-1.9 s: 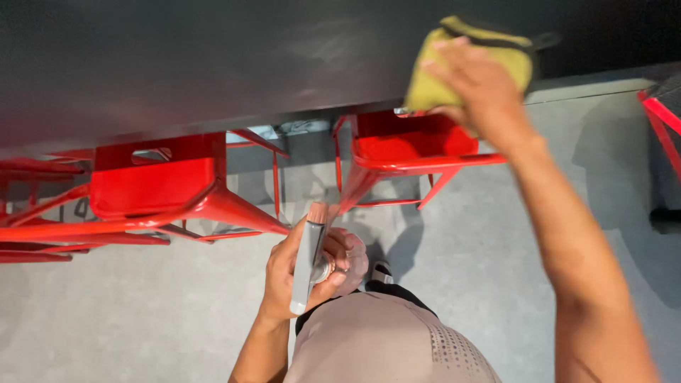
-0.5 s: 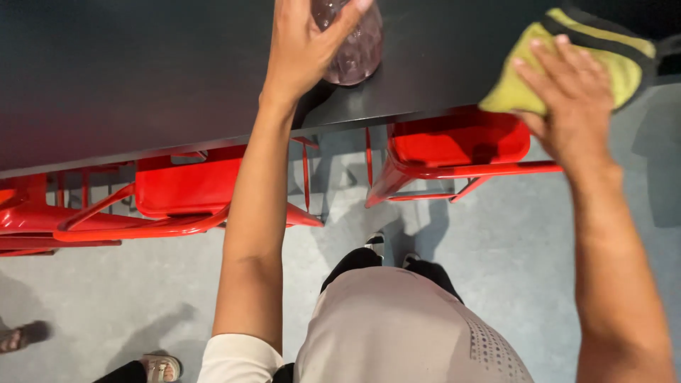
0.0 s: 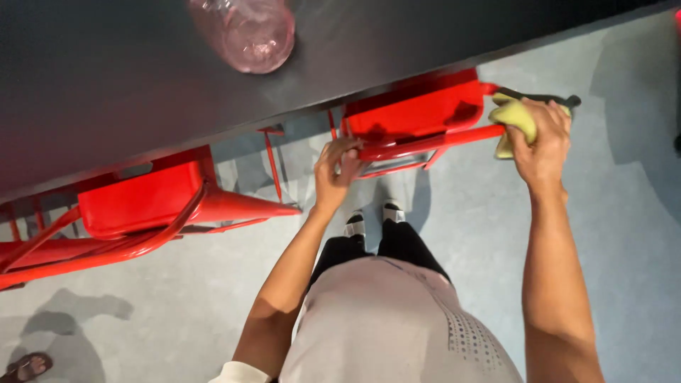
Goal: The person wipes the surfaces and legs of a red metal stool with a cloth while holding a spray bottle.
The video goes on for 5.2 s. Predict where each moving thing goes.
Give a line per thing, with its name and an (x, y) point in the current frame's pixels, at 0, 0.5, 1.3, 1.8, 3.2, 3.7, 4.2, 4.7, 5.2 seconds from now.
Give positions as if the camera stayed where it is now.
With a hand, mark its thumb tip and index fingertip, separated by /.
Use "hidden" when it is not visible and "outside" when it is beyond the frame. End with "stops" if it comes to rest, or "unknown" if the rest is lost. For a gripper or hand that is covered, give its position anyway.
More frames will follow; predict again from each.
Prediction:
yellow-green cleaning cloth: (521, 119) (533, 137) (542, 203) (541, 214) (545, 217) (546, 182) (571, 157) (621, 155) (457, 147)
pink spray bottle: (247, 30) (247, 30) (247, 30) hidden hidden hidden outside (418, 181) (402, 199)
red metal stool: (413, 122) (418, 137) (419, 147) (419, 151) (425, 159) (506, 105) stops
left hand: (356, 153)/(360, 148) (339, 154)/(335, 170) (357, 210)/(352, 222) (361, 221)/(352, 234) (373, 229)/(371, 232) unknown
right hand: (511, 128)/(515, 110) (576, 122)/(544, 120) (585, 191)/(551, 195) (582, 204)/(548, 210) (579, 203)/(547, 205) (590, 148)/(560, 147) (626, 151)/(600, 129) outside/(653, 131) (451, 165)/(459, 143)

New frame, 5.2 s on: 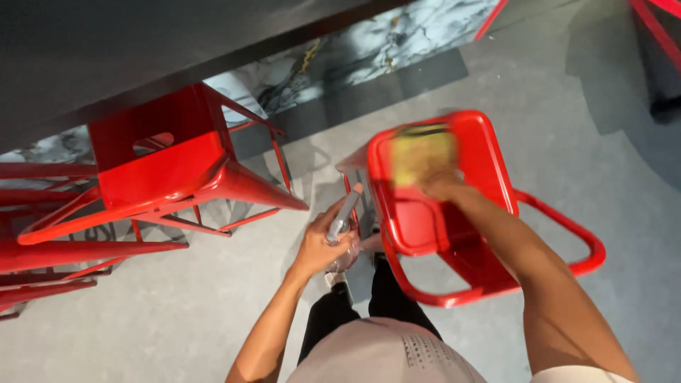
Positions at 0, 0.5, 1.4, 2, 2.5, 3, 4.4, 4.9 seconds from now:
yellow-green cleaning cloth: (424, 155) (362, 182) (396, 198) (384, 191) (371, 174) (460, 154) hidden (429, 196)
pink spray bottle: (340, 236) (327, 233) (314, 238) (312, 248) (324, 249) (366, 260) (377, 286) (369, 290)
left hand: (350, 240)/(346, 201) (335, 228)/(327, 196) (320, 238)/(303, 207) (319, 244)/(307, 213) (334, 244)/(322, 211) (372, 265)/(370, 226) (384, 293)/(382, 274) (376, 300)/(373, 282)
right hand: (419, 174)/(425, 151) (361, 216)/(351, 194) (412, 229)/(389, 217) (376, 207)/(369, 185) (386, 192)/(359, 177) (473, 158)/(466, 147) unknown

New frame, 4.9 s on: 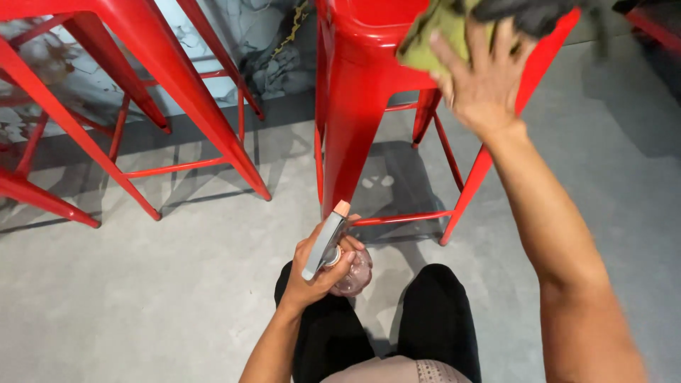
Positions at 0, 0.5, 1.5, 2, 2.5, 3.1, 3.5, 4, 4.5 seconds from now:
yellow-green cleaning cloth: (468, 32) (414, 47) (413, 84) (368, 152) (491, 86) (490, 145) (518, 68) (484, 88) (487, 25)
pink spray bottle: (340, 261) (311, 259) (311, 235) (328, 251) (387, 226) (402, 232) (407, 225) (420, 217) (418, 216)
left hand: (352, 253)/(350, 213) (323, 256)/(324, 216) (323, 226)/(310, 195) (338, 238)/(324, 211) (395, 217)/(387, 188) (410, 226)/(399, 194) (416, 217)/(405, 185) (438, 214)/(417, 172) (432, 220)/(406, 171)
right hand: (443, 67)/(445, 37) (405, 82)/(404, 39) (382, 128)/(368, 105) (368, 169)/(349, 159) (459, 112)/(464, 84) (456, 162)/(487, 141) (476, 102)/(512, 77) (448, 113)/(480, 85) (453, 71)/(455, 32)

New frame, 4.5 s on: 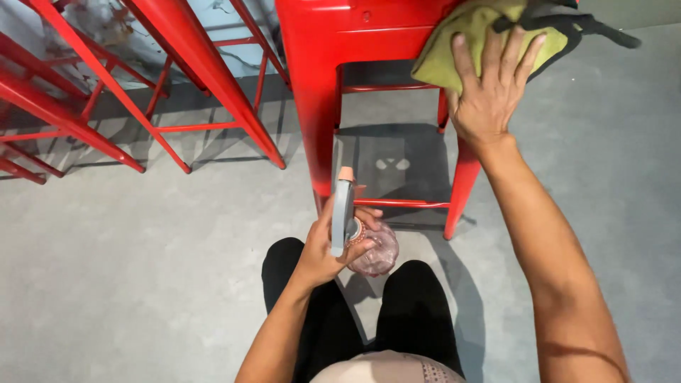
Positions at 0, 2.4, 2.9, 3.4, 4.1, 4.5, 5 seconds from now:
yellow-green cleaning cloth: (495, 43) hidden hidden outside (523, 26) (503, 160) (526, 155)
pink spray bottle: (362, 236) (358, 247) (370, 248) (380, 256) (379, 260) (379, 257) (381, 264)
left hand: (375, 244)/(361, 187) (370, 247)/(363, 194) (382, 245)/(379, 193) (390, 261)/(390, 203) (389, 264)/(387, 205) (389, 264)/(390, 206) (387, 269)/(392, 220)

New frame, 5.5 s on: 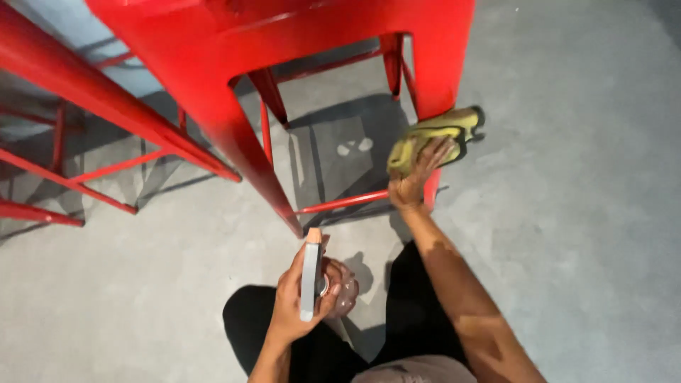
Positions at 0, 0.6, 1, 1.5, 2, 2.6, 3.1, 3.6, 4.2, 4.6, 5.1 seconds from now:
yellow-green cleaning cloth: (436, 140) (346, 179) (393, 166) (253, 9) (286, 178) outside outside (447, 12) (463, 64) outside (452, 111)
pink spray bottle: (328, 284) (305, 291) (292, 300) (254, 302) (230, 318) (266, 292) (287, 283) (307, 275) (318, 287) (323, 280) (314, 280)
left hand: (337, 280)/(321, 229) (316, 287)/(289, 243) (301, 292)/(273, 246) (267, 289)/(224, 251) (243, 305)/(202, 268) (280, 290)/(240, 226) (300, 277)/(275, 218) (323, 268)/(302, 209) (324, 283)/(321, 227) (340, 282)/(328, 223) (332, 276)/(315, 223)
right hand: (398, 165)/(417, 140) (342, 191)/(333, 179) (379, 176)/(376, 160) (259, 72)/(196, 47) (288, 188)/(259, 179) outside outside (398, 61)/(412, 4) (443, 86)/(482, 44) outside (459, 104)/(453, 94)

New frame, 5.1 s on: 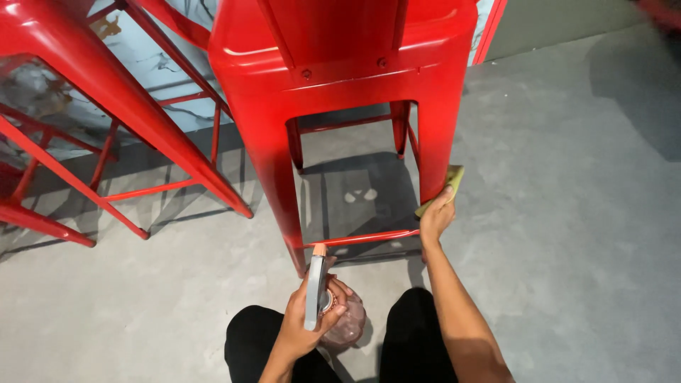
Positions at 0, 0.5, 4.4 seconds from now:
yellow-green cleaning cloth: (445, 189) (462, 48) hidden
right hand: (450, 184)/(445, 177) (433, 87)/(447, 40) unknown

